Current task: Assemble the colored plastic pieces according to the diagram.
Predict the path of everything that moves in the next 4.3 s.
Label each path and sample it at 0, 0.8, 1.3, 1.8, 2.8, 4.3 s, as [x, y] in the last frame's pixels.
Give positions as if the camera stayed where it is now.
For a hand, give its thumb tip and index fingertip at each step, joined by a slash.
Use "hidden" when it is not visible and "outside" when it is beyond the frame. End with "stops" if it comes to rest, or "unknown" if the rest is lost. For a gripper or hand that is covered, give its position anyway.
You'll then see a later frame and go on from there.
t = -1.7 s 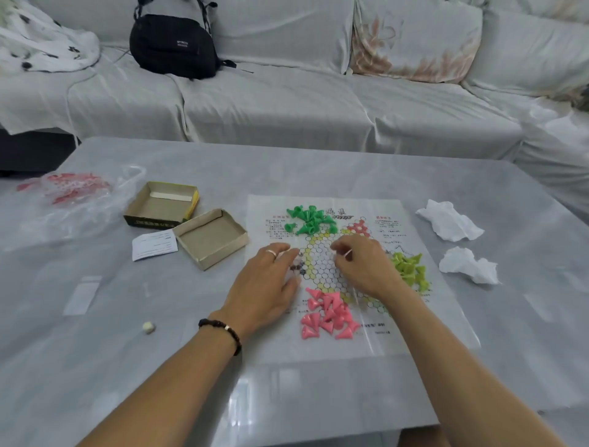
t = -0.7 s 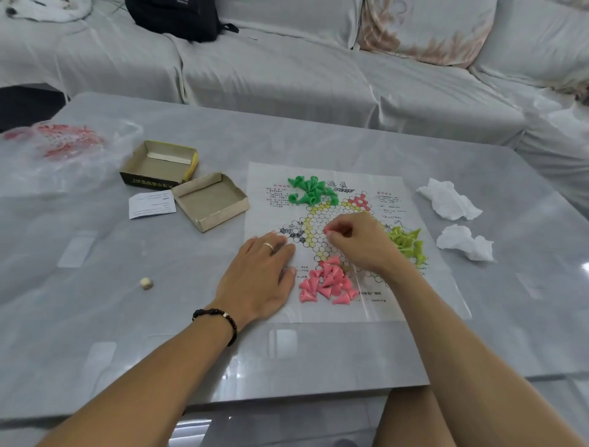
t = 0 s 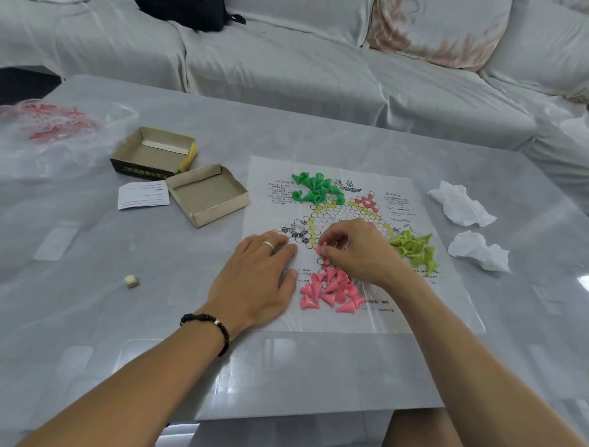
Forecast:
pink plastic cone piece: hidden [345, 256] [335, 255] stops
pink plastic cone piece: hidden hidden hidden hidden [356, 256] [342, 264]
right hand: [319, 247]/[317, 247] [342, 256]/[341, 255] [341, 254]/[332, 253] [347, 247]/[338, 245] [360, 252]/[351, 250] [353, 268]/[354, 272]

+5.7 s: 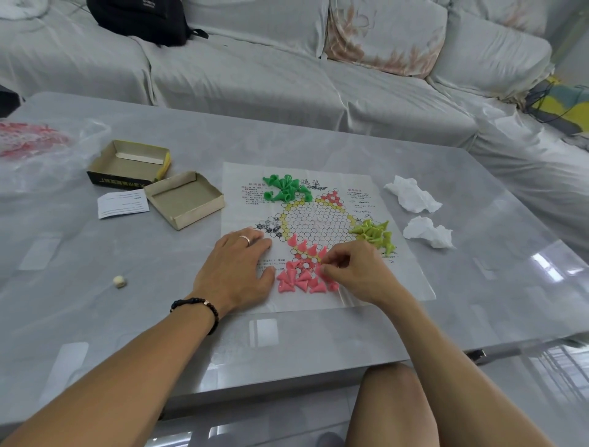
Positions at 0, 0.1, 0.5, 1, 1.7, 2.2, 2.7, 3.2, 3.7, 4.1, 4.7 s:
pink plastic cone piece: [319, 269] [323, 262] [335, 258] [332, 260] hidden hidden hidden hidden hidden hidden hidden
pink plastic cone piece: hidden hidden hidden hidden [314, 239] [298, 248] stops
pink plastic cone piece: hidden hidden hidden hidden hidden hidden hidden [293, 264] [313, 246] [311, 248] [305, 254]
right hand: [321, 268]/[320, 270] [328, 258]/[325, 262] [340, 253]/[337, 255] [338, 261]/[329, 257] [316, 241]/[316, 243] [306, 238]/[299, 239] [292, 243]/[291, 239] [300, 263]/[290, 256] [323, 251]/[323, 254] [321, 242]/[311, 242] [305, 246]/[303, 247]

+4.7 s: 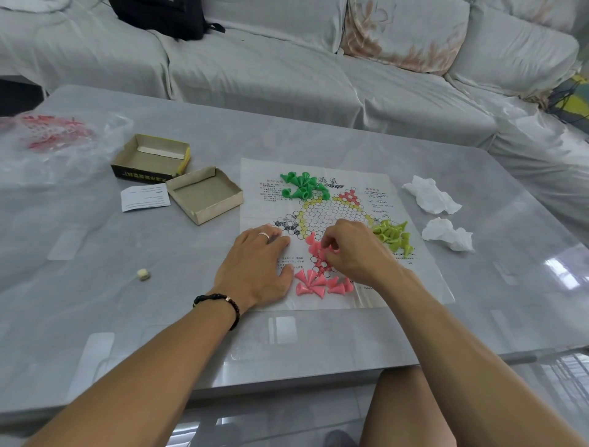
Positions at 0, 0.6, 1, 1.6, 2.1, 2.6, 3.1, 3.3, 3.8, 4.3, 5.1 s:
pink plastic cone piece: hidden hidden [316, 265] [350, 252] [337, 256] [335, 258] hidden hidden hidden [334, 259] [334, 259]
pink plastic cone piece: [301, 276] [301, 276] [301, 276] [301, 276] [301, 276] [301, 276] [301, 276] [301, 276] [314, 255] [353, 261] [347, 262]
right hand: [324, 245]/[322, 245] [319, 256]/[314, 255] [317, 259]/[320, 266] [351, 250]/[348, 238] [344, 251]/[338, 251] [344, 254]/[336, 253] [334, 259]/[327, 259] [320, 266]/[312, 258] [316, 257]/[312, 254] [362, 260]/[357, 261] [356, 260]/[351, 258]

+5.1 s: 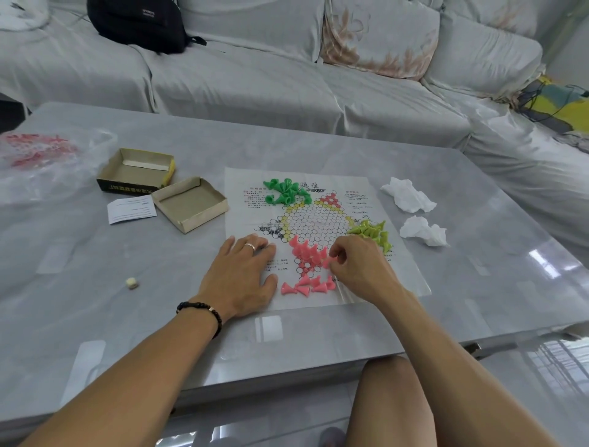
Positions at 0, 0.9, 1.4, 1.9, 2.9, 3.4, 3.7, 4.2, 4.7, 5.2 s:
pink plastic cone piece: [330, 284] [326, 271] [299, 257] [299, 261] stops
pink plastic cone piece: hidden hidden hidden hidden [320, 251] [310, 262] [308, 264] stops
pink plastic cone piece: [287, 288] [287, 288] [287, 288] [287, 288] [287, 288] [287, 288] [287, 288] [286, 290] [314, 256] [319, 267]
left hand: [276, 273]/[275, 243] [273, 279]/[267, 256] stops
right hand: [337, 259]/[332, 258] [334, 264]/[326, 267] [303, 249]/[298, 251] [307, 251]/[301, 250] [320, 247]/[315, 247] [318, 251]/[311, 255] [315, 257]/[306, 260] [281, 288]/[285, 274] [309, 256]/[309, 263] [334, 262]/[324, 265]

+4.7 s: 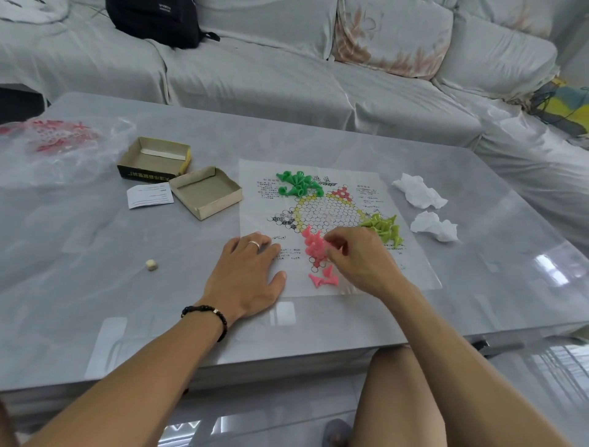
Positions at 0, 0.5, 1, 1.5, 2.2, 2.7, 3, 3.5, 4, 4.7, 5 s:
pink plastic cone piece: [328, 245] [331, 256] [331, 258] hidden hidden hidden hidden hidden hidden hidden hidden
pink plastic cone piece: [328, 272] [328, 272] [328, 272] [329, 272] [314, 259] stops
pink plastic cone piece: [316, 280] [316, 280] [316, 280] [316, 280] [316, 280] [313, 278] [320, 265] [331, 259] [326, 263] stops
pink plastic cone piece: [331, 280] [331, 280] [331, 280] [331, 280] [331, 280] [331, 280] [331, 280] [331, 280] [331, 280] [331, 278] [327, 265]
right hand: [323, 244]/[322, 252] [347, 251]/[336, 254] [343, 253]/[333, 255] [336, 264]/[332, 272] [316, 253]/[313, 256] [309, 279]/[316, 272] [315, 261]/[314, 259] [332, 252]/[331, 254] [335, 255]/[325, 246] [328, 275]/[320, 273] [325, 262]/[323, 262]

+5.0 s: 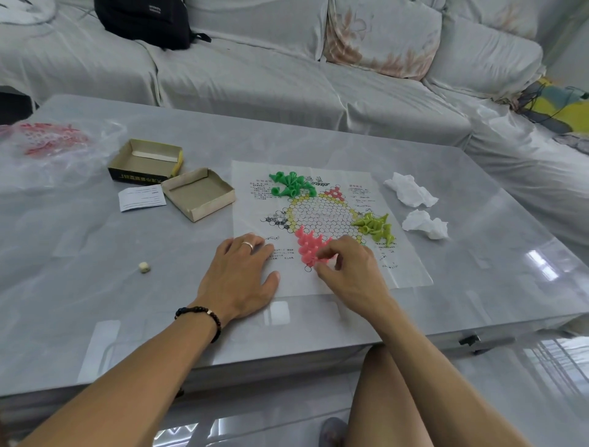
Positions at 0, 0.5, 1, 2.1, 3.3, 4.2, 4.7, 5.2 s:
pink plastic cone piece: [319, 264] [307, 268] stops
yellow-green plastic cone piece: hidden hidden hidden [362, 219] [349, 207] stops
yellow-green plastic cone piece: hidden hidden hidden hidden hidden [382, 227] [361, 209] [352, 213]
left hand: [277, 271]/[272, 246] [279, 272]/[273, 245] [279, 277]/[275, 244] [337, 205]/[338, 192] [351, 226]/[341, 206] [355, 232]/[343, 212] stops
right hand: [317, 261]/[316, 261] [308, 265]/[307, 262] [307, 266]/[309, 265] [358, 213]/[356, 219] [351, 201]/[346, 200] [375, 228]/[371, 226] [367, 206]/[361, 205] [355, 212]/[351, 210]

